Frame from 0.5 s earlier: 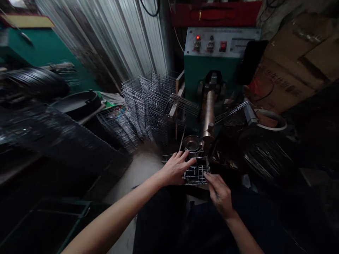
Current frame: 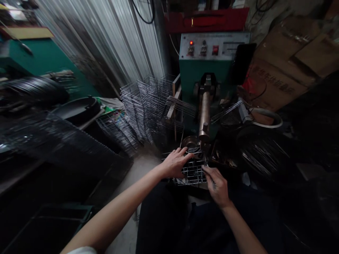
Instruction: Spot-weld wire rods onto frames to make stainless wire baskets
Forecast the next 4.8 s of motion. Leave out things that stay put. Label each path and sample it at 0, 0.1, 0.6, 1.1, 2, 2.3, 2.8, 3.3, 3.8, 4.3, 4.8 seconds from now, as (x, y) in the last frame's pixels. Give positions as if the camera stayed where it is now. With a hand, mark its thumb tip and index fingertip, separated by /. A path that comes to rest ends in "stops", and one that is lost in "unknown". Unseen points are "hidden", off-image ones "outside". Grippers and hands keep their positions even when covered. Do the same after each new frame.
stainless wire basket: (189, 168) (189, 167) (190, 166) (188, 164) (188, 160) (189, 154) (188, 152) (187, 153) (205, 170) (217, 169) (219, 167)
short thin wire rods: (210, 175) (209, 174) (210, 175) (209, 174) (208, 163) (210, 154) (211, 153) (222, 172) (192, 184) (208, 173) (207, 172)
left hand: (183, 177)/(194, 155) (183, 176)/(193, 153) (185, 175)/(194, 154) (184, 174)/(193, 153) (187, 163)/(193, 143) (187, 157)/(192, 138) (185, 157)/(191, 132) (173, 163)/(169, 142) (188, 184)/(185, 155) (205, 183)/(200, 162) (207, 179)/(201, 161)
right hand: (207, 173)/(201, 167) (206, 172)/(201, 166) (206, 170)/(200, 163) (205, 170)/(199, 164) (205, 157)/(205, 156) (206, 152)/(207, 152) (208, 153)/(210, 153) (218, 170)/(224, 170) (198, 188)/(198, 188) (213, 182)/(203, 174) (211, 178)/(201, 174)

